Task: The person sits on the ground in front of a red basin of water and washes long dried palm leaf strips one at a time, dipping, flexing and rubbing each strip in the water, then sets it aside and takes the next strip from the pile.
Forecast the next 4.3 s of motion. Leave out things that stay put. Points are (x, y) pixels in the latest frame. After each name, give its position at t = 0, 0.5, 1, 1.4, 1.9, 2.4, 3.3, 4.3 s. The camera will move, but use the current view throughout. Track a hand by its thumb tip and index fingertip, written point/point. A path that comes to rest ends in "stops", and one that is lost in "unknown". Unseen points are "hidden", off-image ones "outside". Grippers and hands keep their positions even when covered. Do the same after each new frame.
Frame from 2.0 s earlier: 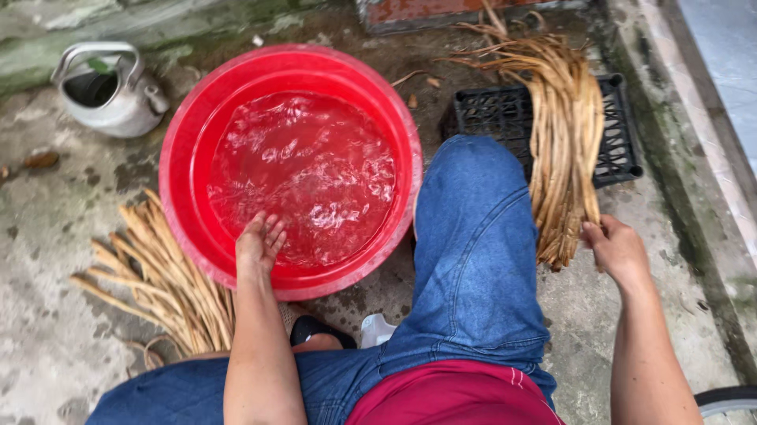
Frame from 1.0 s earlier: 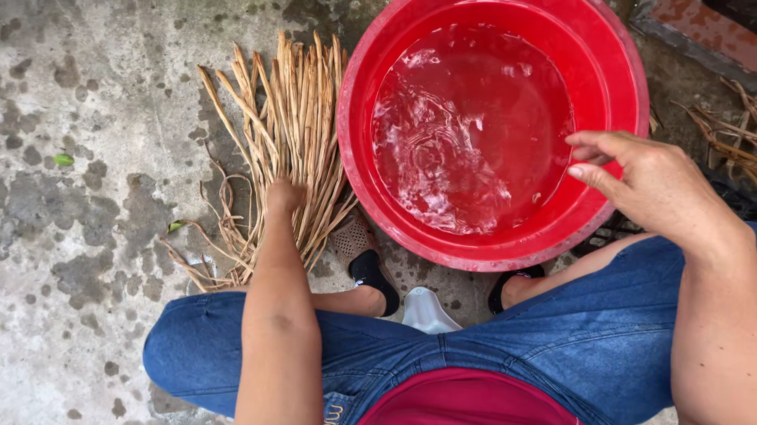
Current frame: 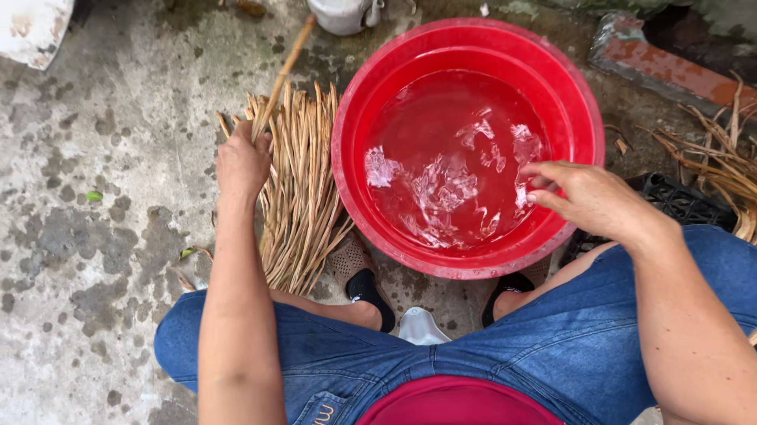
bunch of dried palm leaf strips: (282, 77) (413, 194) (468, 110) (441, 129) (464, 129) (495, 140) (447, 147) (362, 107)
left hand: (268, 135)/(257, 133) (414, 210)/(421, 180) (417, 187)/(414, 172) (434, 221)/(427, 203) (437, 185)/(437, 193) (466, 220)/(461, 236) (419, 197)/(422, 208) (298, 181)/(307, 184)
right hand: (529, 196)/(522, 163) (418, 201)/(410, 178) (481, 175)/(497, 167) (449, 200)/(451, 195) (433, 178)/(421, 181) (483, 164)/(472, 164) (439, 157)/(413, 165) (533, 143)/(503, 154)

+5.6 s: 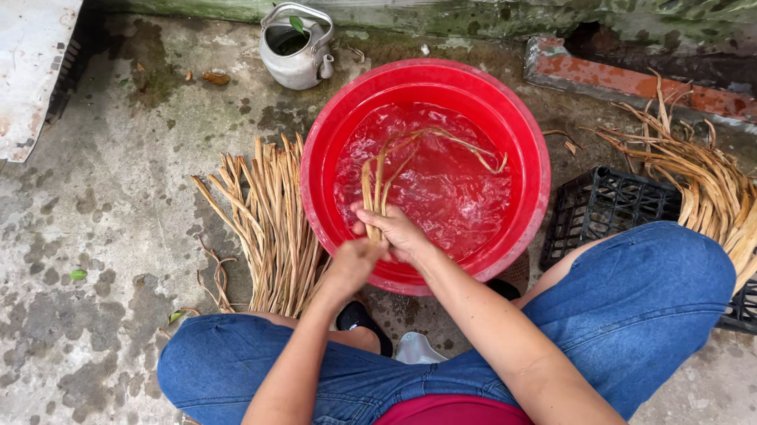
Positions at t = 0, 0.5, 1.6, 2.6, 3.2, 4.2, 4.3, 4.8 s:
bunch of dried palm leaf strips: (384, 165) (395, 217) (394, 222) (426, 232) (379, 182) (360, 176) (377, 174) (380, 220)
left hand: (379, 242)/(380, 250) (310, 260)/(316, 276) (301, 269)/(310, 282) (373, 287)/(377, 304) (374, 245)/(381, 254) (352, 232)/(363, 241) (383, 241)/(391, 253) (307, 263)/(315, 276)
right hand: (364, 208)/(352, 208) (477, 179)/(469, 180) (481, 180)/(471, 178) (461, 181)/(455, 183) (388, 204)/(366, 208) (420, 182)/(391, 199) (382, 207)/(363, 211) (479, 185)/(471, 186)

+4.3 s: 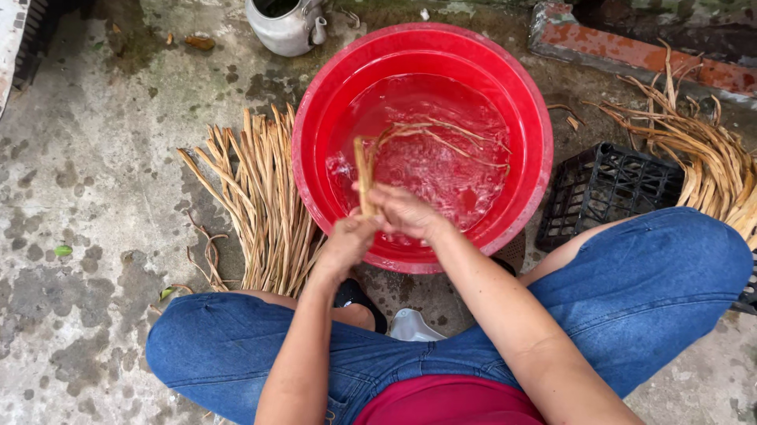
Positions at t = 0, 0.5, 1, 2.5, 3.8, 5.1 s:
bunch of dried palm leaf strips: (373, 148) (376, 197) (390, 175) (385, 176) (400, 200) (387, 144)
left hand: (379, 219)/(387, 231) (299, 241)/(308, 255) (367, 223)/(372, 240) (382, 198)/(390, 196) (392, 213)/(401, 218) (367, 181)/(395, 184)
right hand: (378, 182)/(358, 187) (478, 161)/(469, 162) (358, 220)/(351, 184) (393, 173)/(381, 163) (467, 138)/(439, 147) (408, 155)/(403, 156)

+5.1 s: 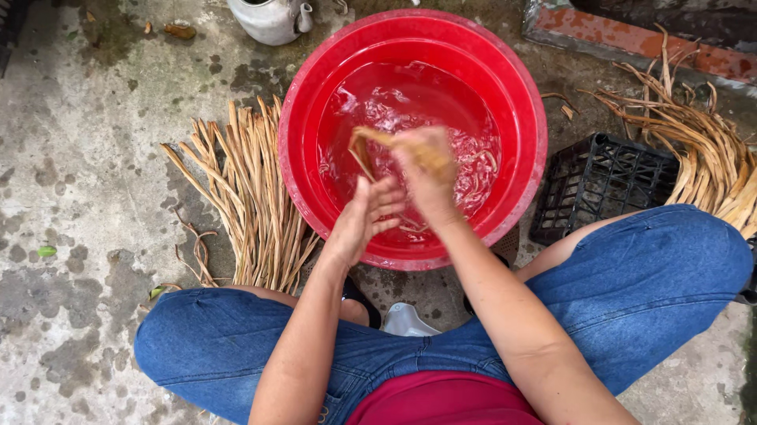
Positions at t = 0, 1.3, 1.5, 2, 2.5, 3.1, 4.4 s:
bunch of dried palm leaf strips: (376, 139) (332, 203) (286, 142) (360, 121) (361, 112) (372, 140) outside
left hand: (357, 178)/(386, 181) (176, 273)/(209, 286) (135, 224)/(179, 231) (385, 196)/(367, 182) (377, 181)/(380, 187) (391, 183)/(385, 202) (363, 160)/(370, 156)
right hand: (398, 151)/(394, 151) (490, 121)/(479, 118) (510, 104)/(491, 114) (418, 171)/(442, 134) (405, 171)/(397, 165) (425, 204)/(420, 199) outside

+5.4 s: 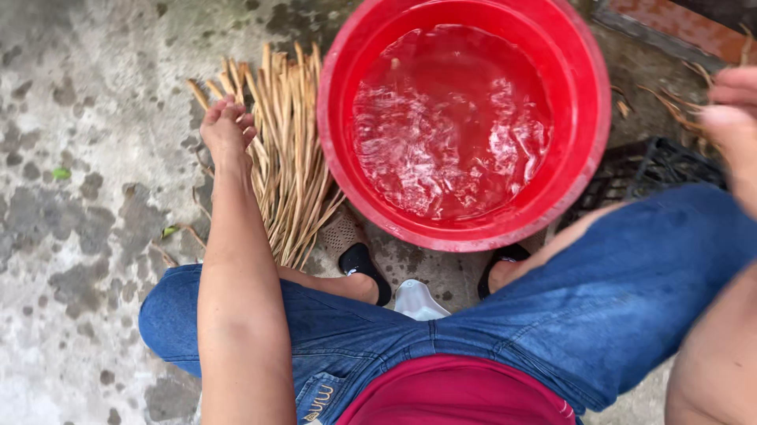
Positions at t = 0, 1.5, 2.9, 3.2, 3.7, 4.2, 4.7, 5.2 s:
bunch of dried palm leaf strips: hidden (237, 25) (448, 76) (460, 80) (471, 74) (512, 124) (436, 102) (438, 123)
left hand: (232, 99)/(233, 92) (237, 89)/(236, 86) (405, 203)/(404, 183) (405, 189)/(400, 174) (436, 154)/(447, 180) (437, 200)/(433, 222) (377, 168)/(379, 170) (374, 168)/(381, 175)
right hand: (694, 108)/(711, 75) (504, 158)/(496, 124) (465, 155)/(464, 148) (450, 171)/(445, 177) (432, 146)/(424, 144) (505, 130)/(496, 127) (450, 116)/(411, 138) (491, 138)/(482, 145)

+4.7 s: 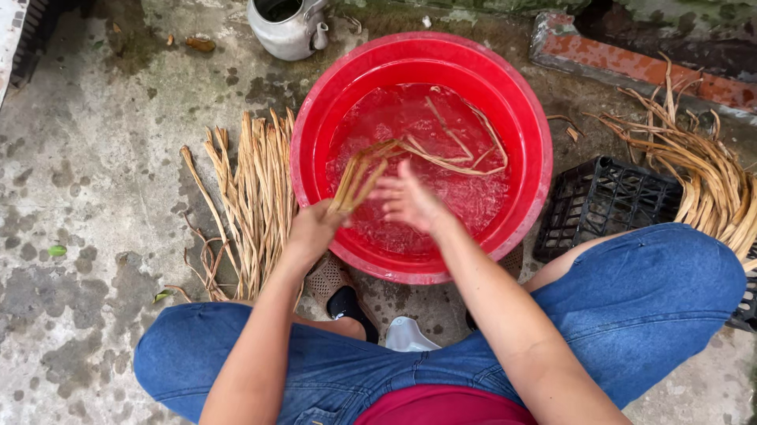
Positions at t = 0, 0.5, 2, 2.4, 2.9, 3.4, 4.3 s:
bunch of dried palm leaf strips: (390, 150) (396, 167) (403, 193) (340, 190) (368, 159) (383, 184) (409, 217)
left hand: (344, 213)/(347, 214) (336, 214)/(344, 220) (360, 256)/(369, 263) (255, 226)/(260, 240) (348, 244)/(349, 243) (284, 239)/(296, 233) (310, 282)/(324, 286)
right hand: (405, 161)/(376, 183) (452, 174)/(444, 182) (414, 169)/(412, 175) (453, 154)/(447, 159) (350, 201)/(344, 221) (462, 153)/(450, 156) (433, 180)/(424, 179)

